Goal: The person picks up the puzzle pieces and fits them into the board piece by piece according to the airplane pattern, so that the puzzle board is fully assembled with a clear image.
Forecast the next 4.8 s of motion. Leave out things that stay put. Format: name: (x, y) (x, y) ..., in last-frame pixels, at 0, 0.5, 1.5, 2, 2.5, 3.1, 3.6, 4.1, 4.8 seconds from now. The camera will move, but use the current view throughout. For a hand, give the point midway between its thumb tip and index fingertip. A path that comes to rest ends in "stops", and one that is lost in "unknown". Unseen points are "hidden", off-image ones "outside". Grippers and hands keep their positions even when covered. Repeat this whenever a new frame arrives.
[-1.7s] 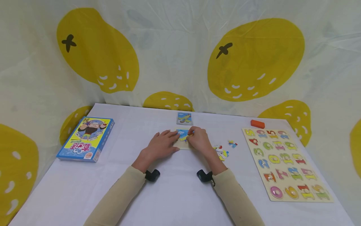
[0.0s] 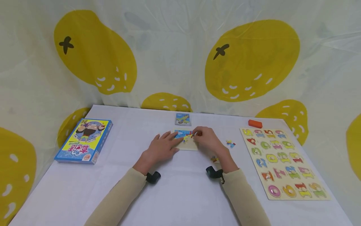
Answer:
blue, yellow and red jigsaw piece: (230, 143) (229, 142) (228, 141) (224, 141) (214, 141) (202, 139) (194, 137) stops
right hand: (197, 136) (220, 133) (234, 144) (231, 141) (220, 139) (208, 135) (199, 135) (197, 136) (196, 137)

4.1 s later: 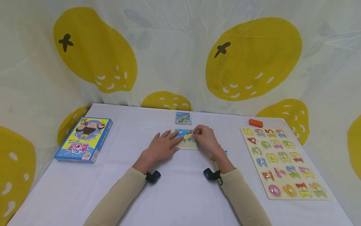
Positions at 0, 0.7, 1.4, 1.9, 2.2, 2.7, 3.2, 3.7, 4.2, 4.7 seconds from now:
white jigsaw piece with red spot: (217, 148) (217, 148) (217, 148) (217, 148) (217, 148) (217, 148) (216, 147) (215, 146) (204, 144) (192, 142)
right hand: (197, 135) (196, 136) (197, 139) (198, 138) (205, 135) (213, 139) (219, 147) (218, 146) (207, 142) (196, 140)

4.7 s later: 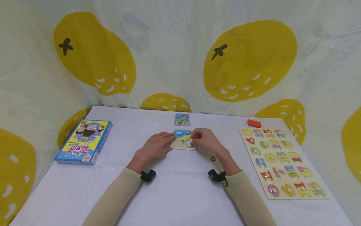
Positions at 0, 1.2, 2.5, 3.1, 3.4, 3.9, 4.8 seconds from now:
white jigsaw piece with red spot: (191, 143) (177, 144) stops
right hand: (195, 141) (183, 143) (184, 141) (194, 140) (205, 140) (213, 155) (215, 159)

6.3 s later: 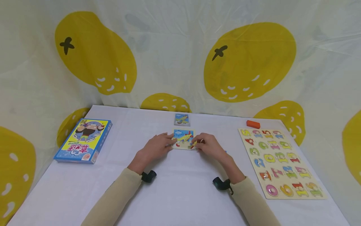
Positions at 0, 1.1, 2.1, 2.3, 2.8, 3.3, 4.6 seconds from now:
yellow, red and white jigsaw piece: (194, 144) (182, 143) stops
right hand: (197, 145) (188, 143) (190, 144) (191, 144) (191, 145) (203, 140) (221, 153)

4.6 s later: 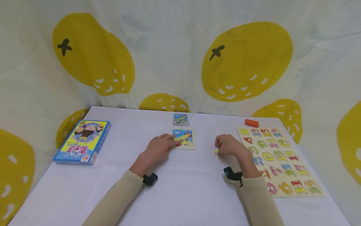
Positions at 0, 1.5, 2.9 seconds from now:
white, yellow and blue jigsaw piece: (217, 151) (196, 143) (190, 143)
right hand: (220, 152) (199, 140) (193, 145)

